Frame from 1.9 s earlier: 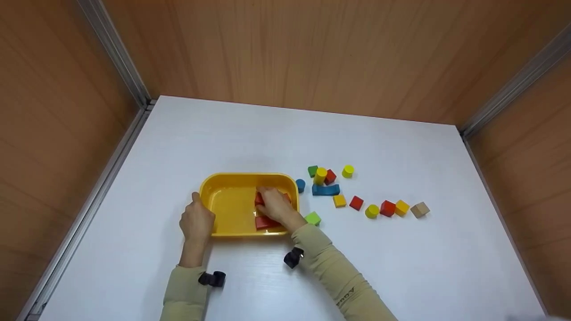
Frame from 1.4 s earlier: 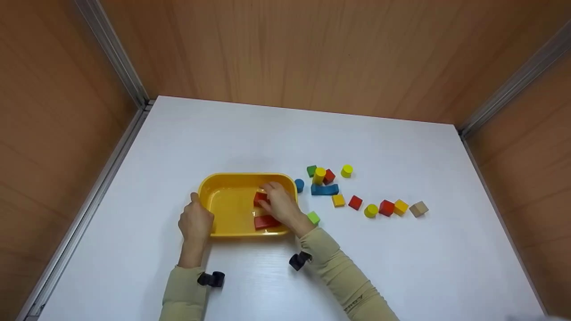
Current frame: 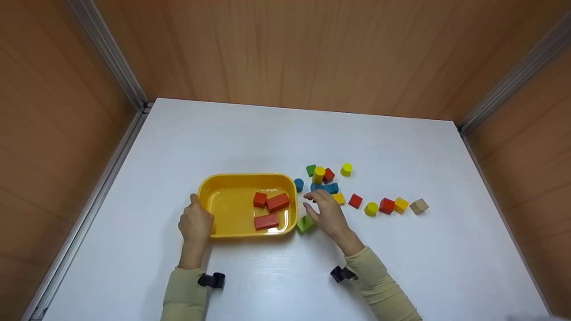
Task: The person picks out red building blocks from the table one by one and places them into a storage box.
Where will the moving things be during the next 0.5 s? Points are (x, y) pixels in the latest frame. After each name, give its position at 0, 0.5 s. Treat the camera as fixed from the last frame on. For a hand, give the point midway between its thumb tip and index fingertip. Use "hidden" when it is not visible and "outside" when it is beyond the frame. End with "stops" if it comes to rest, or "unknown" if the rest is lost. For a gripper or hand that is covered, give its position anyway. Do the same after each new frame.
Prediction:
right hand: (300, 202) (324, 204)

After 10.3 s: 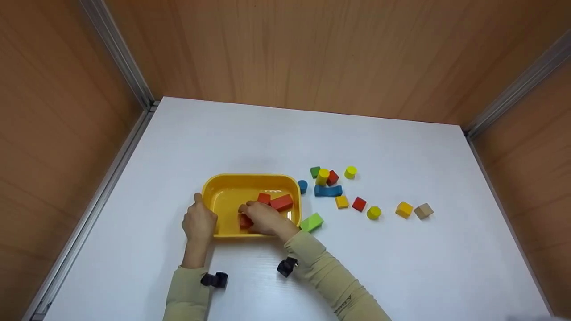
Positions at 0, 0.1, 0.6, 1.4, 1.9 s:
right hand: (238, 222) (239, 221) (248, 213) (286, 199) (316, 198)

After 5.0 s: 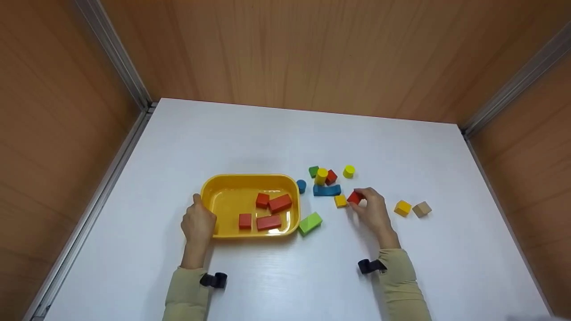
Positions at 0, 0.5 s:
red wooden cube: (355, 198) (340, 197)
right hand: (348, 197) (333, 197)

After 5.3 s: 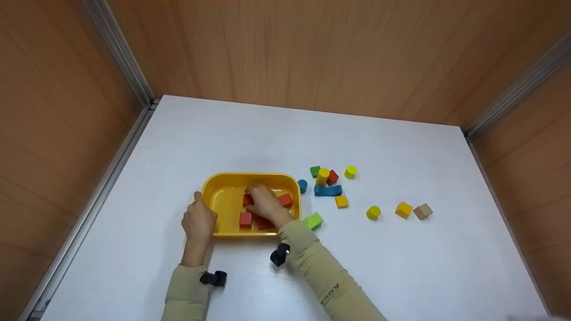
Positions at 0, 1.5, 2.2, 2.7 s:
right hand: (242, 200) (269, 189) (300, 192) (320, 193)

